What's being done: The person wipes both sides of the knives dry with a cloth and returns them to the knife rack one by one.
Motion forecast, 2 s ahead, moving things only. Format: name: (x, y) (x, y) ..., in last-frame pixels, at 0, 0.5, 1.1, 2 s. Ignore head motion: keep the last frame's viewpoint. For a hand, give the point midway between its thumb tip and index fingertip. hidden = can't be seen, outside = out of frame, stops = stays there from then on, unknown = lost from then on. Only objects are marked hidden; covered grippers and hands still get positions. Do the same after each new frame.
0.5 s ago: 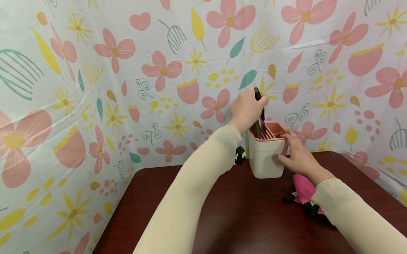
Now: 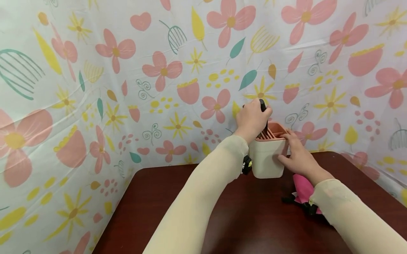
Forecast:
left hand: (271, 111) (274, 113) (278, 117) unknown

